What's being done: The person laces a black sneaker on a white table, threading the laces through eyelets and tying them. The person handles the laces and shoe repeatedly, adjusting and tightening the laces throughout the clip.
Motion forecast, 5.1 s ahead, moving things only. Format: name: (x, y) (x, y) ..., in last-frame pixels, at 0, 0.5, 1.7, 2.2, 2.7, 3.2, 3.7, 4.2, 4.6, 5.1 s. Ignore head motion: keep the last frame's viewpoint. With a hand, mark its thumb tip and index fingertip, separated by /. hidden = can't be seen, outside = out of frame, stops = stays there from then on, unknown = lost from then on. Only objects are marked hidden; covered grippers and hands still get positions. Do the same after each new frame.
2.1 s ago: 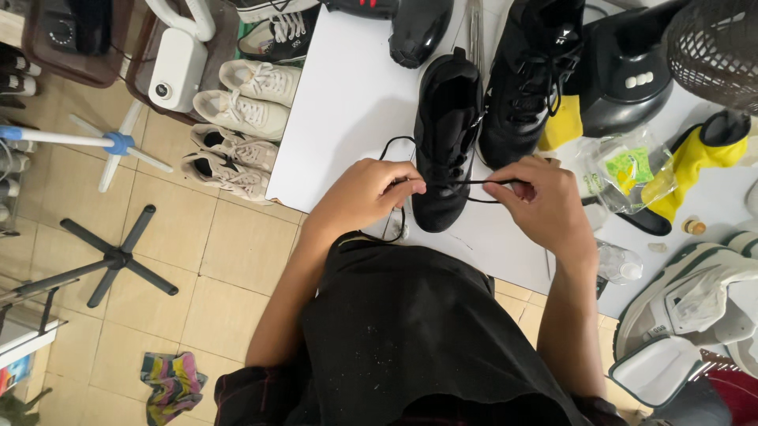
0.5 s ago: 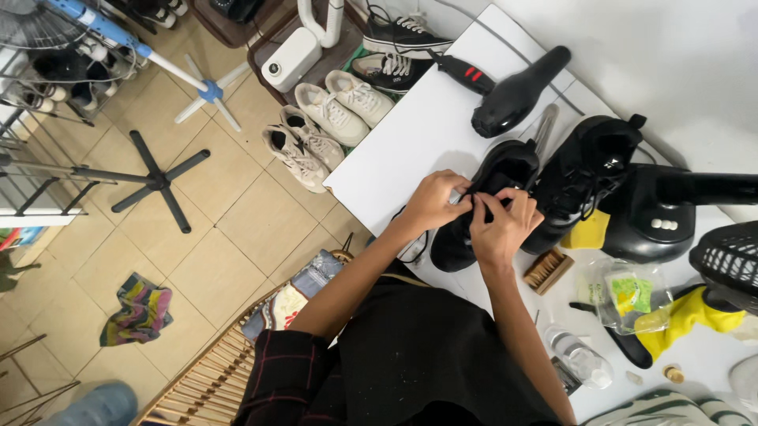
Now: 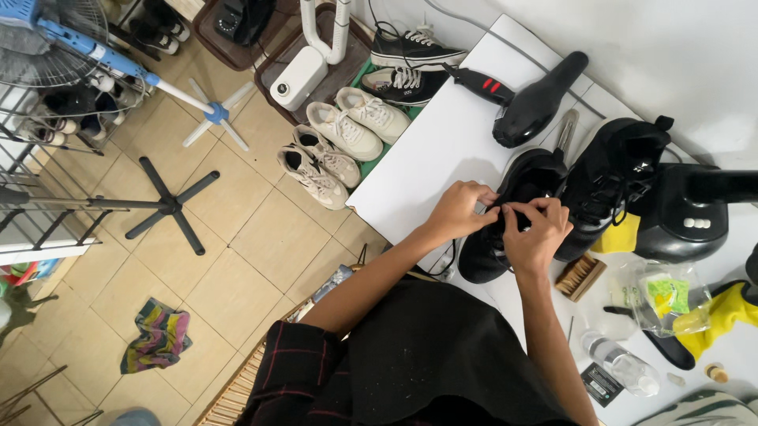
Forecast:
black sneaker: (509, 213) (509, 212) (509, 212) (510, 213) (511, 213) (522, 214) stops
black shoelace: (500, 209) (498, 207) (500, 208) (500, 206) (485, 195) (493, 207) (476, 196) (497, 205) (490, 204) (498, 212)
left hand: (503, 210)/(496, 199) (499, 204)/(494, 195) (497, 205)/(495, 196) (501, 202)/(498, 197) (447, 162)/(453, 166) (501, 214)/(493, 189) (400, 171)/(398, 174) (503, 203)/(505, 195) (474, 203)/(476, 203) (488, 204)/(492, 206)
right hand: (509, 206)/(509, 209) (504, 206)/(504, 208) (503, 205)/(506, 210) (509, 207)/(511, 210) (504, 214)/(517, 225) (501, 225)/(521, 232) (513, 218)/(525, 227) (529, 193)/(535, 187) (537, 193)/(545, 200) (517, 217)/(515, 221)

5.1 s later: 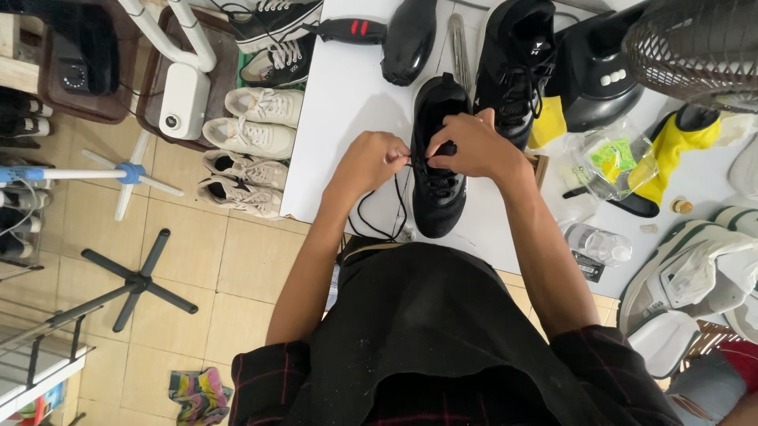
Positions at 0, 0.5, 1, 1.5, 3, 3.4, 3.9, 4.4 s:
black shoelace: (415, 163) (413, 167) (419, 177) (420, 173) (410, 163) (410, 162) (409, 173) (435, 201)
left hand: (402, 159)/(407, 159) (403, 155)/(409, 159) (421, 173)/(417, 171) (413, 164)/(413, 167) (407, 161)/(411, 160) (404, 155)/(410, 156) (408, 176)/(411, 158) (402, 197)/(400, 193)
right hand: (433, 160)/(434, 164) (434, 165)/(425, 145) (436, 176)/(437, 179) (438, 167)/(438, 162) (434, 166)/(425, 152) (424, 136)/(429, 123) (417, 174)/(413, 174) (480, 222)/(482, 224)

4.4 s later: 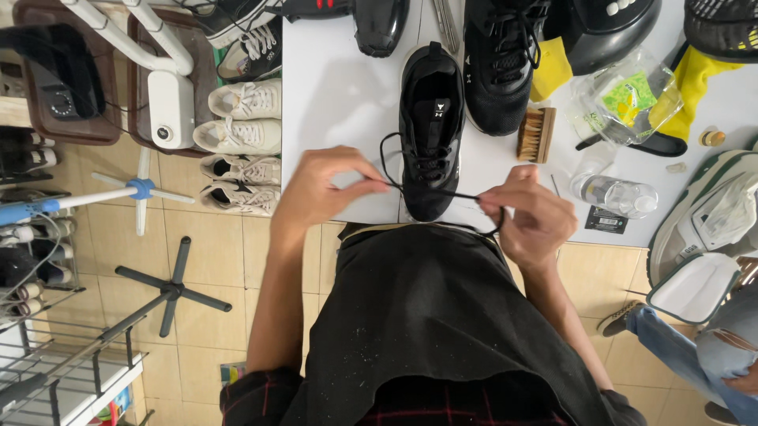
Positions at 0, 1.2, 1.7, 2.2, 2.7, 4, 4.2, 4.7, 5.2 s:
black shoelace: (426, 187) (417, 174) (425, 163) (428, 153) (431, 150) (436, 152) (435, 162) (439, 158) (441, 157)
left hand: (390, 189)/(387, 186) (379, 188)/(376, 182) (427, 170)/(428, 156) (432, 161)/(432, 148) (416, 136)/(411, 143) (432, 146)/(435, 112) (429, 169)/(435, 118) (430, 153)/(444, 117) (431, 151)/(445, 115)
right hand: (478, 203)/(480, 204) (435, 169)/(441, 181) (427, 168)/(423, 163) (436, 152)/(439, 150) (438, 105)/(441, 106) (439, 109)/(445, 110) (440, 112)/(449, 113) (444, 147)/(447, 145) (451, 153)/(456, 149)

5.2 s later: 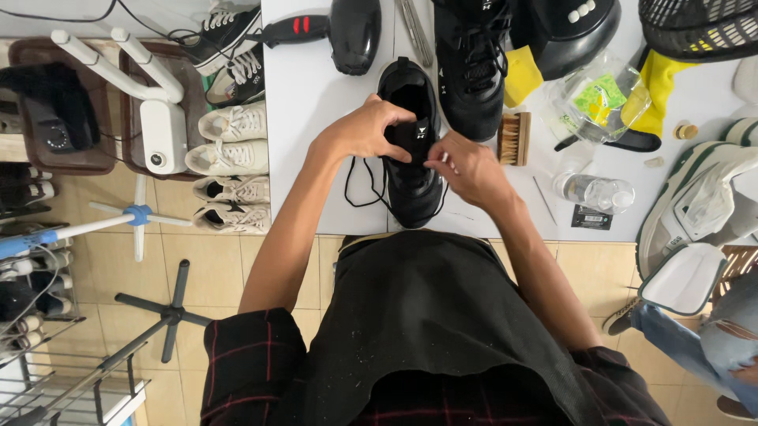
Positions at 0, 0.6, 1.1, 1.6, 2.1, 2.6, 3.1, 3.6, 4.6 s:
left hand: (410, 162)/(421, 126) (382, 180)/(372, 178) (365, 154)/(362, 149) (385, 160)/(377, 160) (389, 164)/(375, 148) (377, 153)/(380, 153) (389, 165)/(379, 144) (395, 166)/(385, 151) (382, 156)/(377, 151)
right hand: (428, 163)/(433, 158) (421, 163)/(435, 152) (503, 149)/(509, 157) (430, 154)/(438, 159) (425, 153)/(431, 155) (427, 158)/(431, 150) (456, 158)/(456, 158) (441, 163)/(444, 147) (421, 149)/(430, 157)

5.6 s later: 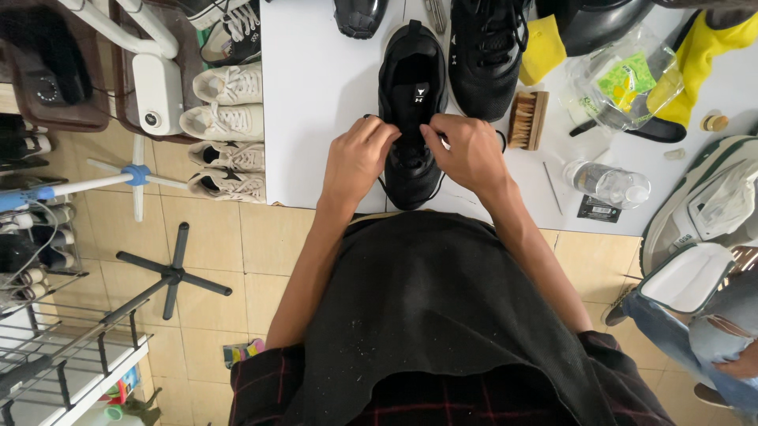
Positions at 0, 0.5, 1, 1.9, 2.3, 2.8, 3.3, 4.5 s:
black shoelace: (411, 140) (413, 138) (418, 142) (417, 166) (418, 173) (425, 135) (437, 127) (450, 125)
left hand: (393, 130)/(393, 135) (395, 132)/(394, 134) (410, 94)/(413, 83) (356, 146)/(351, 160) (422, 202)/(427, 177) (431, 131)/(423, 131) (424, 111)/(424, 114) (444, 120)/(433, 122)
right hand: (426, 126)/(437, 143) (446, 125)/(452, 146) (434, 127)/(444, 138) (505, 210)/(505, 233) (424, 190)/(442, 206) (450, 116)/(450, 99) (465, 117)/(455, 95) (455, 122)/(460, 112)

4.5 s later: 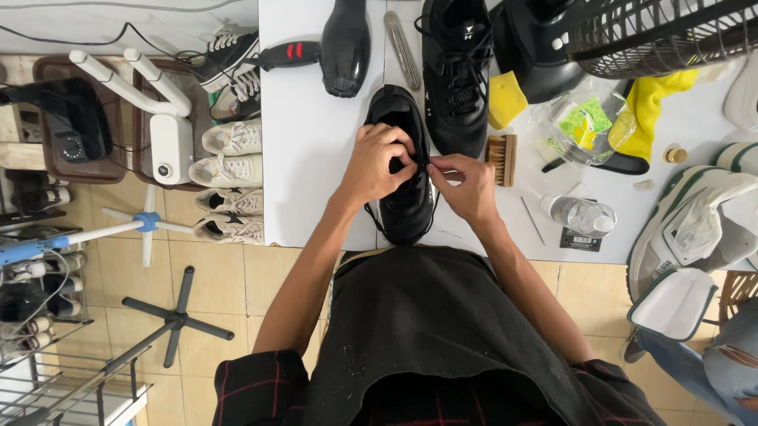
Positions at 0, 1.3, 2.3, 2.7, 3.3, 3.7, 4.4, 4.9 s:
black shoelace: (424, 170) (425, 173) (429, 173) (427, 163) (428, 164) (423, 166) (396, 201) (368, 301)
left hand: (418, 166)/(408, 169) (423, 164)/(415, 163) (413, 155)/(417, 130) (407, 149)/(419, 149) (407, 152)/(414, 152) (386, 138)/(379, 129) (346, 206)/(349, 228) (126, 232)/(227, 361)
right hand: (427, 167)/(432, 159) (434, 165)/(435, 158) (436, 157)/(440, 168) (488, 153)/(506, 121) (453, 169)/(456, 162) (434, 156)/(430, 155) (436, 191)/(432, 184) (528, 196)/(468, 211)

